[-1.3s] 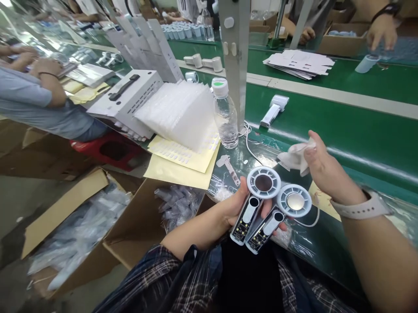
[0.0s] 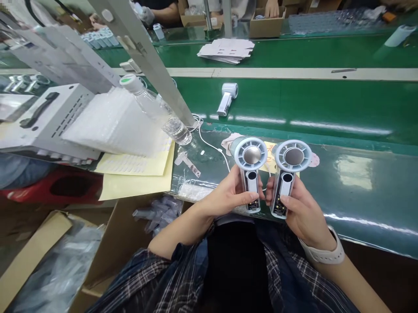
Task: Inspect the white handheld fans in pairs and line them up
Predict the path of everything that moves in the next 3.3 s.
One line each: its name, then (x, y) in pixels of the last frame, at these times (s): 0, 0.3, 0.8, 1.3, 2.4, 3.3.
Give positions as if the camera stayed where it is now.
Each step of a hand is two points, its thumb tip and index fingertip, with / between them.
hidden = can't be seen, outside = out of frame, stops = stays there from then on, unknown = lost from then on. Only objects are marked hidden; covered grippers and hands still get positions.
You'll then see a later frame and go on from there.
white handheld fan: (251, 172) (240, 167) (226, 162) (228, 163) (224, 161) (237, 168)
white handheld fan: (287, 175) (275, 171) (272, 173) (270, 169) (257, 161) (269, 177)
left hand: (261, 197)/(254, 176) (249, 187)/(244, 173) (236, 172)/(234, 165) (235, 174)/(232, 167) (226, 166)/(228, 160) (227, 173)/(241, 159)
right hand: (277, 191)/(275, 180) (269, 184)/(265, 178) (268, 179)/(261, 171) (268, 175)/(260, 168) (253, 171)/(258, 157) (277, 180)/(263, 165)

